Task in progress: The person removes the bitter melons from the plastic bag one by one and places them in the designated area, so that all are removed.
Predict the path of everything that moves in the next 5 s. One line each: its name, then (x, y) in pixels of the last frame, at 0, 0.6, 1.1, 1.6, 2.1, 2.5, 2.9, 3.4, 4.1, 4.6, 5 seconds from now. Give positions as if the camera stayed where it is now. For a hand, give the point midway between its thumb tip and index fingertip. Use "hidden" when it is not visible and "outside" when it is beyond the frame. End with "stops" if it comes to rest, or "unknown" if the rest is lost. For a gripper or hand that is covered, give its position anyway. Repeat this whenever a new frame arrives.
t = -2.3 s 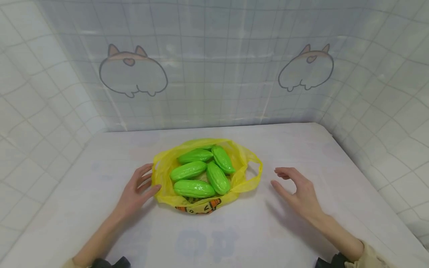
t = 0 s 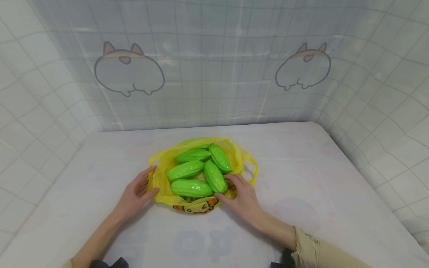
green bitter melon: (215, 176) (216, 176) (218, 175) (219, 175) (223, 176) (224, 177) (228, 177) (234, 178) (242, 176) (249, 176) (257, 172)
right hand: (213, 188) (216, 187) (218, 185) (221, 184) (227, 183) (232, 182) (237, 181) (244, 179) (252, 178) (259, 177) (269, 174)

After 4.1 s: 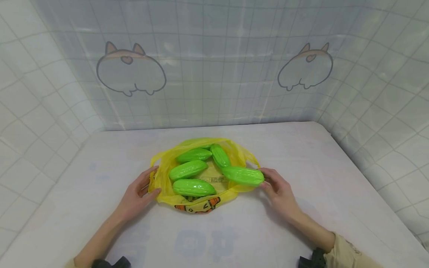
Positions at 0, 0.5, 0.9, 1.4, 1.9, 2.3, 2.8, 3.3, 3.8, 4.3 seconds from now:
green bitter melon: (243, 176) (250, 176) (258, 172) (268, 167) (274, 164) (278, 160) (278, 159) (275, 157) stops
right hand: (253, 178) (260, 178) (270, 174) (280, 170) (286, 167) (292, 162) (290, 159) (286, 155) stops

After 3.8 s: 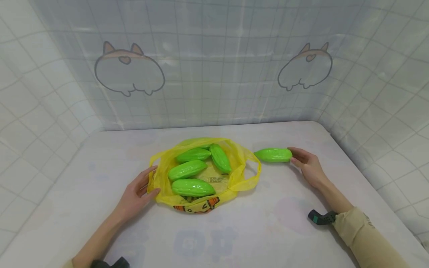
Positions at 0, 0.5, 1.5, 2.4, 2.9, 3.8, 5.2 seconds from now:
right hand: (285, 153) (282, 155) (282, 151) (283, 151) (287, 148) (272, 149) (237, 161)

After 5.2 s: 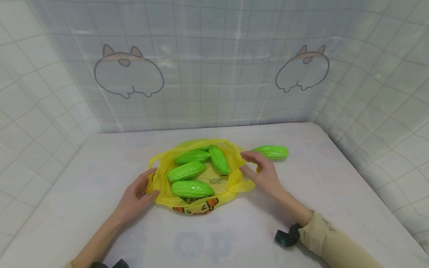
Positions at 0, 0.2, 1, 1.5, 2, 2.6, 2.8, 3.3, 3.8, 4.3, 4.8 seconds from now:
right hand: (236, 162) (231, 164) (218, 169) (216, 168) (217, 168) (219, 168) (219, 167) (221, 167) (223, 167) (225, 166) (227, 167)

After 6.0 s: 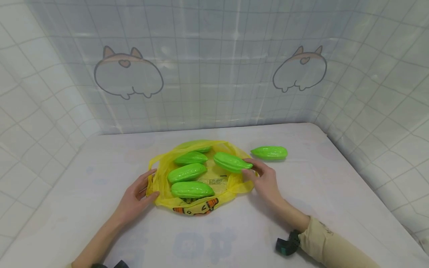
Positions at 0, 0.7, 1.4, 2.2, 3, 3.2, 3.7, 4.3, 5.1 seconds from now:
green bitter melon: (231, 162) (240, 162) (252, 160) (261, 161) (272, 163) stops
right hand: (237, 166) (248, 165) (261, 162) (272, 163) (283, 163) (283, 163) (282, 165) (282, 165) (284, 162)

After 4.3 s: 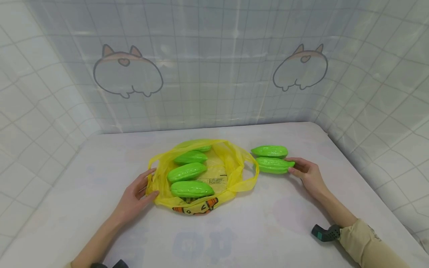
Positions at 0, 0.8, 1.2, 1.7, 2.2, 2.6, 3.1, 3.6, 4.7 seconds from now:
right hand: (282, 164) (284, 161) (285, 161) (286, 160) (286, 160) (286, 160) (286, 161) (285, 162) (290, 160)

